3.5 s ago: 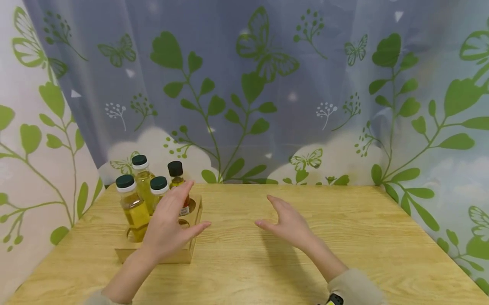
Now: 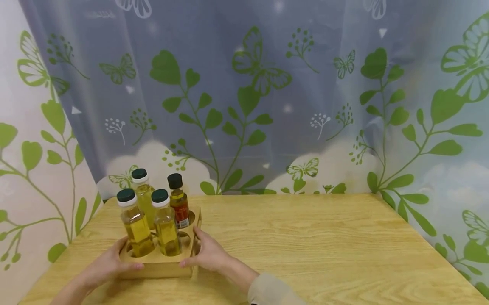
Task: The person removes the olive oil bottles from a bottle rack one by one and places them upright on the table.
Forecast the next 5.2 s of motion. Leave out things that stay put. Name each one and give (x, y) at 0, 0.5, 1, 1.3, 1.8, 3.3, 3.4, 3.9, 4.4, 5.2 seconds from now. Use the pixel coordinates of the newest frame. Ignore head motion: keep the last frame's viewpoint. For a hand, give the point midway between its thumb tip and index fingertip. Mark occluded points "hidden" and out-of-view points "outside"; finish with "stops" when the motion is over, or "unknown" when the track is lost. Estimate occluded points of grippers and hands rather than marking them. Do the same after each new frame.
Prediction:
wooden bottle rack: (161, 251) (166, 250) (175, 250) (182, 250) (197, 251) (248, 256) (250, 257) (255, 261) stops
red-labeled oil bottle with black cap: (180, 204) (184, 204) (193, 202) (200, 202) (215, 201) (265, 203) (267, 204) (270, 206) stops
clear oil bottle with green cap: (167, 225) (173, 225) (183, 224) (191, 224) (206, 226) (263, 231) (265, 231) (271, 234) stops
clear oil bottle with green cap: (146, 199) (151, 199) (160, 199) (167, 198) (183, 199) (232, 201) (234, 201) (238, 203) stops
clear oil bottle with green cap: (136, 225) (141, 225) (152, 224) (159, 224) (175, 225) (231, 229) (233, 229) (239, 233) stops
left hand: (144, 242) (148, 243) (158, 241) (164, 242) (178, 241) (223, 245) (225, 246) (229, 250) stops
right hand: (190, 238) (195, 238) (205, 236) unknown

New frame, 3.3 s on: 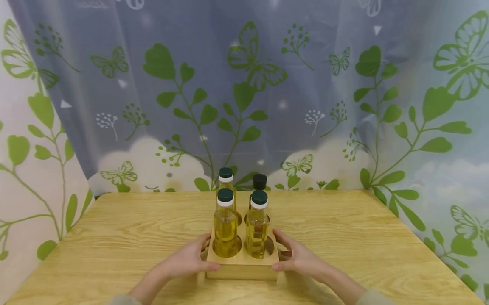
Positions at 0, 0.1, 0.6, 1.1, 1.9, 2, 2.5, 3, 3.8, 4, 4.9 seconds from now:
red-labeled oil bottle with black cap: (259, 200) (261, 200) (264, 203) (264, 203) (264, 203) (264, 203) (265, 203) (265, 203) (279, 187) (286, 188) (332, 209)
right hand: (270, 239) (272, 240) (278, 243) (279, 243) (281, 209) (278, 206) (268, 202) (265, 203) (276, 185) (283, 181) (328, 198)

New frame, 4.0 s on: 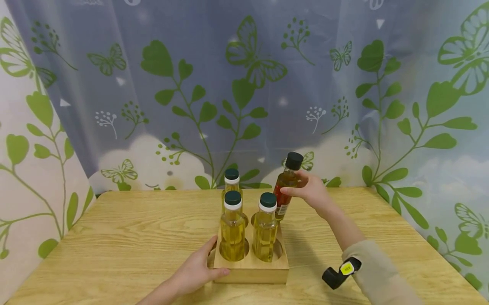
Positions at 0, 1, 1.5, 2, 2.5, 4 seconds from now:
red-labeled oil bottle with black cap: (287, 186) (332, 207) (338, 207) stops
right hand: (283, 179) (329, 196) (337, 196) (337, 196) (345, 199) (296, 202)

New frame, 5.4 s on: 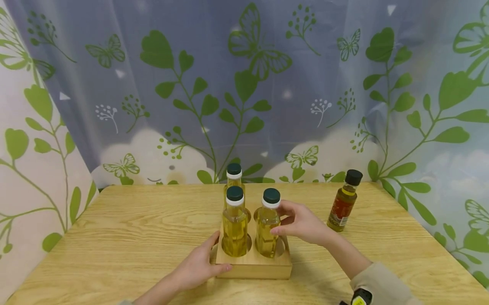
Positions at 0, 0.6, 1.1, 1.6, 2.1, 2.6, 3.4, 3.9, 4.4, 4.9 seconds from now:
clear oil bottle with green cap: (268, 225) (273, 221) (290, 208) (320, 205) (349, 214) (360, 221) (361, 225) stops
right hand: (267, 216) (273, 209) (292, 196) (321, 195) (348, 201) (360, 206) (363, 208) (368, 212) (380, 217) (356, 214)

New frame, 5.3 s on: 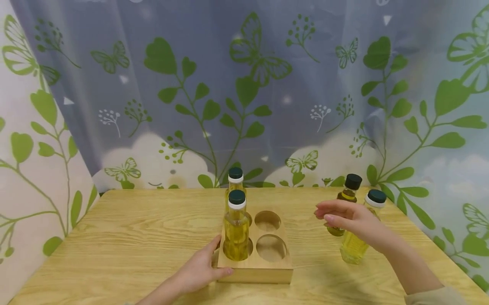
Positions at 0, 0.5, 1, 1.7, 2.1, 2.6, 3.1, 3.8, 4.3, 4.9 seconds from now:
clear oil bottle with green cap: (236, 197) (236, 197) (236, 197) (235, 197) (236, 197) (241, 196) (251, 188) (275, 185) (302, 185) (305, 198)
right hand: (317, 209) (287, 192) (263, 189) (239, 191) (238, 192) (242, 192) (254, 177) (280, 171) (304, 172) (307, 184)

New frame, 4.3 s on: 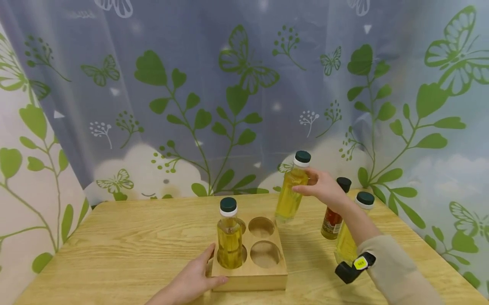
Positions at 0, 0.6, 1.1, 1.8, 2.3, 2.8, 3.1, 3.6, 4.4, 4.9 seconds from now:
clear oil bottle with green cap: (293, 189) (297, 202) (295, 208) stops
right hand: (295, 176) (298, 188) (295, 194) (293, 196) (295, 199) (301, 206) (298, 211) (278, 216) (240, 221) (231, 222)

